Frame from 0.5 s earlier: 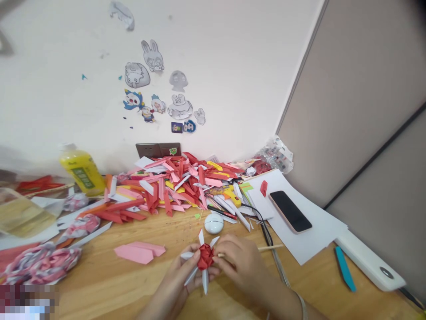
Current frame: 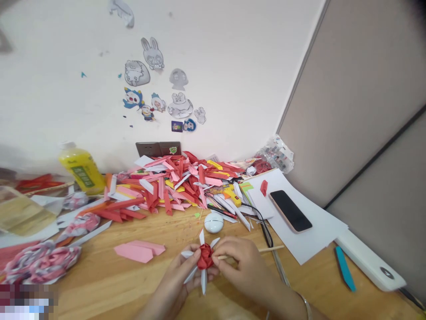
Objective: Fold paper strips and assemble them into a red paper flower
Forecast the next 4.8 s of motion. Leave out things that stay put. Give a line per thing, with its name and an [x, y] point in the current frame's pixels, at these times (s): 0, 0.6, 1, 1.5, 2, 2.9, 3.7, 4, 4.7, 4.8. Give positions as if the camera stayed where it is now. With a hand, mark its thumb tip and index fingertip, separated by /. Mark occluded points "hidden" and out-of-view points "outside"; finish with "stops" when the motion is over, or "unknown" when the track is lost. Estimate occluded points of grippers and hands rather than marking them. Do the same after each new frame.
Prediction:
thin wooden stick: [262, 250] [264, 257] [265, 259] stops
right hand: [216, 259]/[212, 266] [215, 259]/[214, 268] [216, 256]/[216, 266] [214, 263]/[214, 275] [216, 265]/[213, 270] [217, 265]/[214, 271] [216, 267]/[214, 273] [219, 263]/[215, 277] [215, 270]/[215, 271] [215, 269]/[215, 271]

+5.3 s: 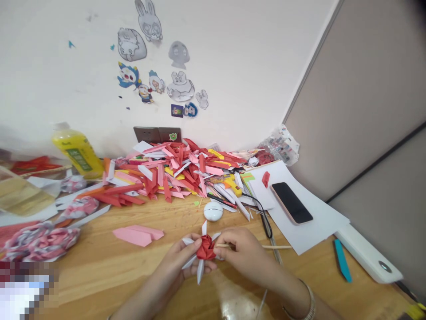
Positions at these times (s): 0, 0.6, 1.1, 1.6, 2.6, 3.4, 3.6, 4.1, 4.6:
thin wooden stick: [264, 247] [268, 249] [268, 250] [266, 251] [268, 250] [268, 248] [268, 249] [273, 256] [278, 267]
right hand: [215, 250]/[218, 260] [217, 250]/[214, 263] [213, 257]/[213, 262] [212, 259]/[215, 263] [217, 248]/[218, 257] [217, 249]/[216, 261] [215, 254]/[213, 263] [218, 237]/[210, 247] [214, 248]/[205, 249]

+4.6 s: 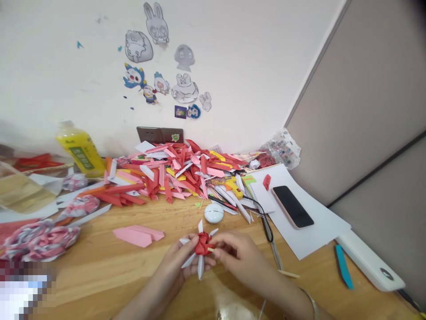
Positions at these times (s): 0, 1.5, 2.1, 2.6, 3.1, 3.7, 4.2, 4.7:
thin wooden stick: [280, 271] [264, 261] [266, 262] [270, 262] [269, 262] [268, 261] [266, 261] [271, 262]
right hand: [215, 251]/[206, 251] [213, 255]/[213, 260] [213, 252]/[210, 261] [216, 250]/[211, 257] [215, 251]/[212, 256] [215, 252]/[213, 259] [213, 263]/[212, 261] [214, 257]/[213, 265]

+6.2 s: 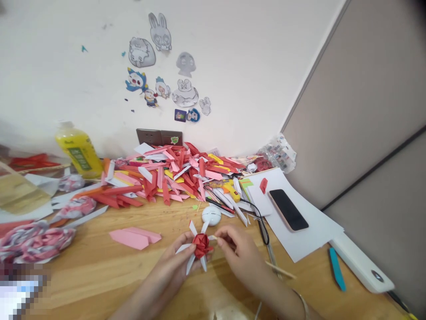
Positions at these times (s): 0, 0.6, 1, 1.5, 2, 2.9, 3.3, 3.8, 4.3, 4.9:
red paper flower with white leaves: [201, 245] [204, 254] [203, 243] [207, 249] stops
thin wooden stick: [268, 264] [263, 247] [266, 262] [262, 254] [263, 250] [265, 250] [264, 243] stops
left hand: [198, 242]/[200, 239] [202, 248]/[205, 244] [202, 248]/[194, 242] [211, 258]/[194, 253] [212, 261]/[197, 257] stops
right hand: [221, 239]/[215, 241] [216, 249]/[211, 253] [218, 241]/[213, 243] [215, 244]/[212, 247] [217, 242]/[214, 249] [218, 244]/[214, 251] [218, 240]/[217, 244] [219, 238]/[216, 245] stops

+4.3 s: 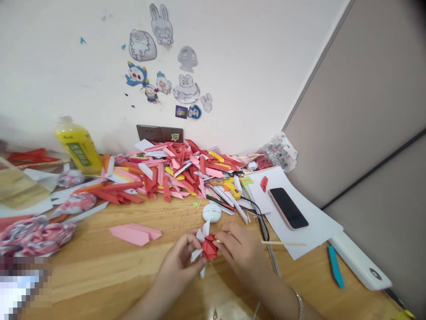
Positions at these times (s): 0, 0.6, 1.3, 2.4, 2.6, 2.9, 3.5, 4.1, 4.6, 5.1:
right hand: [221, 236]/[217, 244] [222, 236]/[215, 243] [219, 235]/[217, 244] [216, 238]/[214, 232] [216, 238]/[218, 230] [218, 238]/[215, 241] [219, 238]/[215, 243] [219, 238]/[212, 243] [218, 236]/[215, 236] [219, 238]/[214, 241]

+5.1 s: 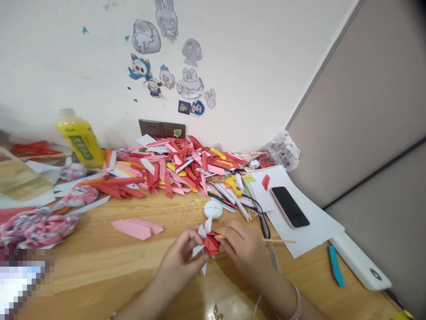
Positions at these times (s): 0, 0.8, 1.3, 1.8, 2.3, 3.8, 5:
left hand: [212, 253]/[201, 248] [211, 254]/[201, 248] [211, 255]/[201, 249] [208, 247]/[197, 242] [205, 245]/[202, 231] [206, 245]/[209, 236] [211, 247]/[210, 238]
right hand: [221, 234]/[215, 237] [220, 234]/[215, 233] [219, 238]/[213, 237] [225, 231]/[218, 230] [223, 234]/[216, 237] [218, 244]/[211, 249] [218, 246]/[213, 243]

